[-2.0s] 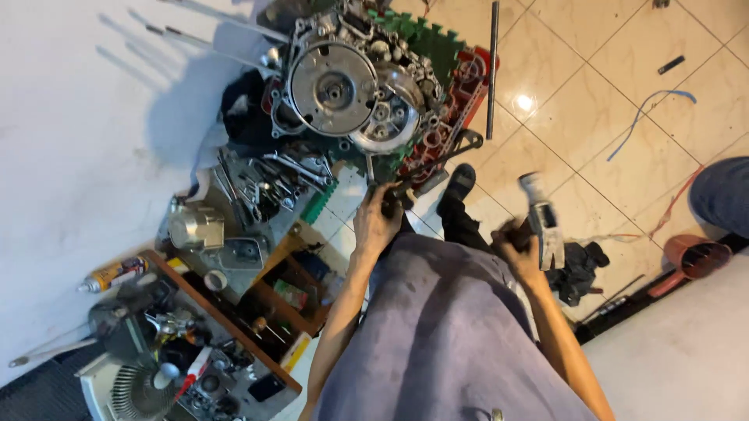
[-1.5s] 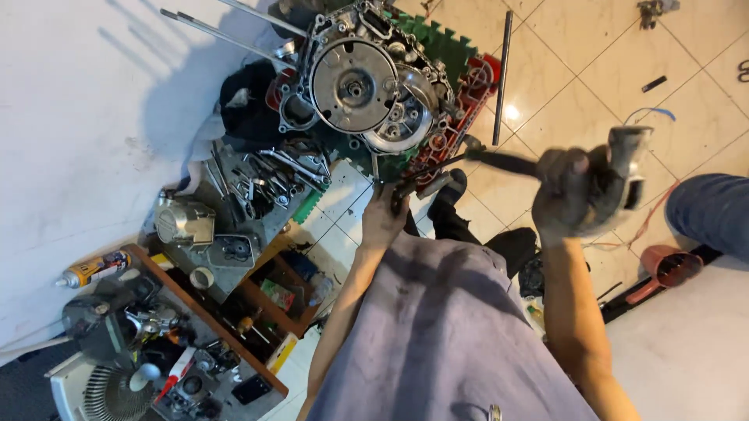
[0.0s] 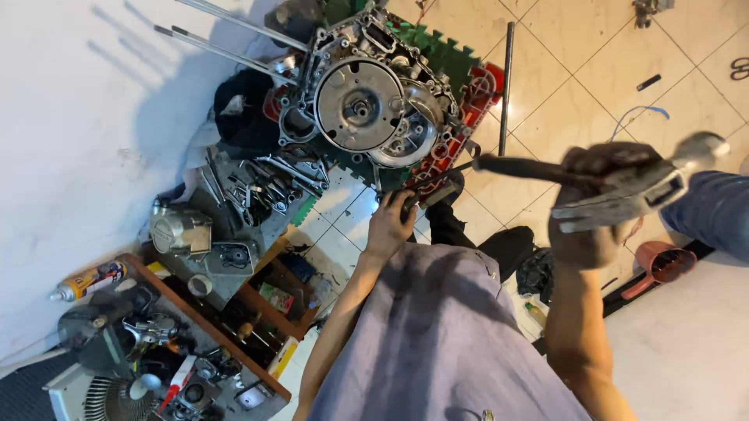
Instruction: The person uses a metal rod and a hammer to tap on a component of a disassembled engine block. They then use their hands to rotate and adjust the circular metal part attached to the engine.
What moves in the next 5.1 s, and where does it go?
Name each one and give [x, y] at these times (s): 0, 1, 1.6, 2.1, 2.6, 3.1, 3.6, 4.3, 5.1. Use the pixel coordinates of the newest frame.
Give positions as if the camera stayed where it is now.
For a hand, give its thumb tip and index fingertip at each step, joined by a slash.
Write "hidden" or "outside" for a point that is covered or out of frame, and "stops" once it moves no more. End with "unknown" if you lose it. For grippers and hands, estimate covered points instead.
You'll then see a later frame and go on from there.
claw hammer: [638, 189] [532, 189] [513, 138] [490, 133] [486, 134] [495, 131] stops
silver clutch basket: [408, 132] [408, 132] [408, 132] [408, 132] [408, 132] [408, 132] [408, 132] [423, 124] [421, 118]
left hand: [415, 209]/[411, 193] [415, 209]/[411, 192] [418, 209]/[413, 192] [418, 207]/[413, 192] [415, 206]/[410, 190] [411, 213]/[404, 193] [380, 169]/[375, 163] [369, 140]/[354, 115] [392, 142]/[329, 84]
right hand: [614, 177]/[624, 158] [519, 191]/[527, 180] [506, 144]/[509, 129] [489, 140]/[492, 129] [484, 141]/[490, 126] [518, 179]/[520, 170] [439, 175]/[437, 164] [409, 146]/[415, 130] [400, 151]/[415, 118]

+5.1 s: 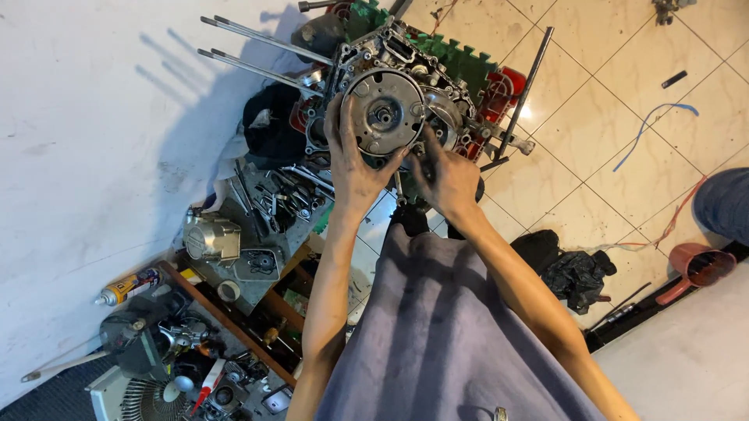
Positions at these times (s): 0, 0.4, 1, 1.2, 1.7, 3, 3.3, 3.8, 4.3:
silver clutch basket: [435, 129] [437, 128] [437, 129] [439, 128] [442, 128] [438, 133] [425, 166] stops
left hand: [406, 151]/[348, 99] [407, 148]/[349, 97] [409, 150]/[350, 96] [410, 151]/[351, 97] [411, 151]/[353, 98] [409, 155]/[354, 106] [402, 190]/[394, 179] [389, 228]/[385, 223] [366, 240]/[367, 237]
right hand: [415, 159]/[430, 128] [414, 165]/[421, 142] [417, 165]/[424, 138] [418, 163]/[425, 141] [419, 163]/[425, 146] [431, 159]/[436, 138] [434, 185]/[437, 167] [396, 230]/[391, 214] [373, 238]/[367, 229]

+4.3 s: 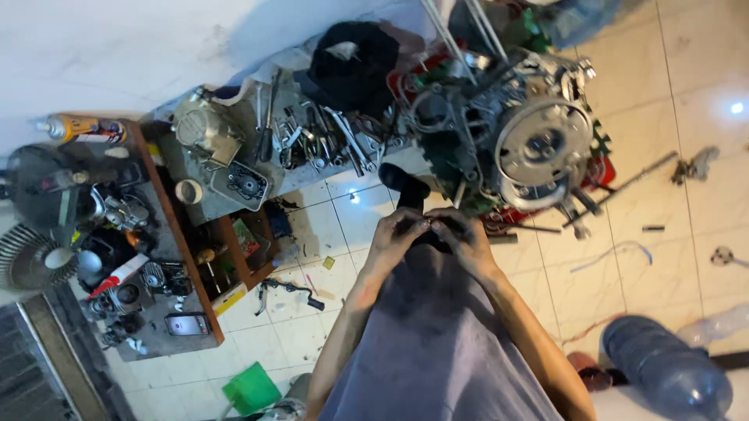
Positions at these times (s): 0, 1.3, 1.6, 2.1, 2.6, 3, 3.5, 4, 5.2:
round metal clutch drum: [543, 143] [543, 143] [543, 143] [543, 143] [543, 143] [533, 133] [537, 138] [536, 143] [519, 132]
silver clutch basket: [532, 191] [532, 191] [532, 191] [532, 191] [532, 191] [532, 191] [532, 191] [522, 177] [524, 173]
left hand: [426, 225]/[424, 222] [321, 172]/[326, 172] [319, 166]/[321, 164] [341, 200]/[338, 197] [421, 168]/[421, 159] [533, 146]/[526, 95] [544, 154]/[541, 92] [544, 160]/[576, 95] [515, 112]/[517, 74]
right hand: [434, 227]/[430, 215] [398, 202]/[398, 201] [397, 202]/[398, 201] [406, 219]/[406, 215] [505, 234]/[501, 229] [572, 215]/[570, 207] [612, 193]/[624, 183] [537, 194]/[528, 186] [544, 210]/[553, 187]

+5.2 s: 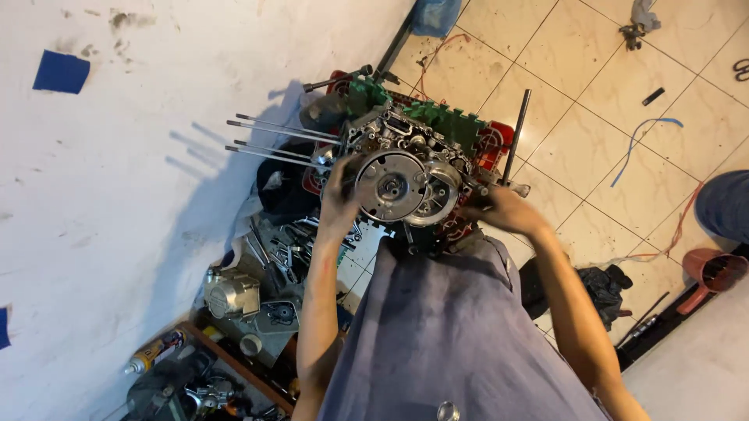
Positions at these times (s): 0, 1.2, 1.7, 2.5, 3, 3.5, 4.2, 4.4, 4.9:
round metal clutch drum: [391, 186] [395, 182] [401, 189] [407, 188] [416, 200] [419, 184] [413, 181] [405, 182] [405, 189]
silver clutch basket: [435, 195] [436, 194] [434, 212] [434, 212] hidden hidden hidden hidden hidden
left hand: [370, 183]/[359, 155] [400, 219]/[374, 181] [405, 198]/[379, 166] [387, 188]/[384, 164] [430, 243]/[416, 219] [441, 239]/[426, 215] [337, 182]/[322, 155] [347, 184]/[321, 150] [356, 173]/[322, 163]
right hand: [466, 214]/[469, 188] [442, 181]/[442, 159] [426, 198]/[432, 163] [428, 201]/[435, 167] [408, 239]/[417, 170] [399, 221]/[409, 153] [395, 216]/[396, 153] [375, 212]/[409, 140] [384, 214]/[428, 151]

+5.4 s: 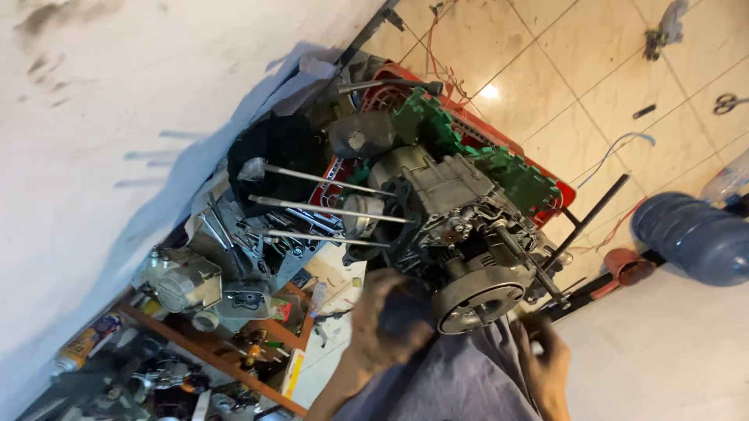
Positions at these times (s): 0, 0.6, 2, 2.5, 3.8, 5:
round metal clutch drum: [480, 301] [447, 311] [431, 308] [397, 284] [390, 266] [390, 266]
silver clutch basket: hidden [490, 268] [479, 268] [478, 265] [466, 264] [481, 276]
left hand: [427, 323]/[400, 280] [490, 321]/[456, 257] [485, 322]/[442, 272] [468, 314]/[433, 262] [463, 318]/[440, 263] [456, 314]/[435, 268]
right hand: [517, 326]/[521, 318] [490, 294]/[496, 273] [481, 299]/[494, 271] [484, 299]/[499, 260] [477, 286]/[504, 257] [499, 297]/[518, 264]

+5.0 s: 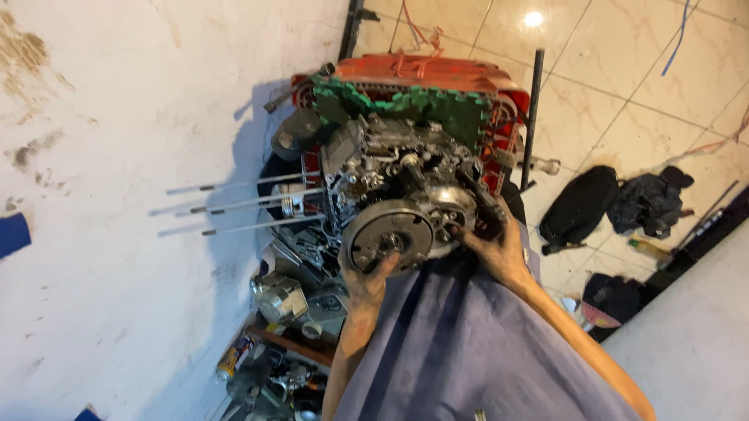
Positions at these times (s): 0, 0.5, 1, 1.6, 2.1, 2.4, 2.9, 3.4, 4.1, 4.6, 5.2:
left hand: [395, 257]/[372, 224] [394, 257]/[372, 223] [394, 256]/[370, 222] [397, 256]/[372, 222] [394, 254]/[370, 220] [393, 256]/[371, 221] [396, 258]/[370, 221] [396, 257]/[370, 220] [397, 255]/[383, 222] [406, 257]/[390, 225] [400, 256]/[391, 231]
right hand: [457, 231]/[472, 192] [471, 221]/[476, 203] [448, 234]/[469, 208] [451, 212]/[427, 151] [449, 213]/[443, 168] [449, 220]/[435, 162] [453, 228]/[436, 164] [456, 211]/[433, 159] [449, 214]/[432, 160] [452, 235]/[433, 157] [453, 239]/[430, 163]

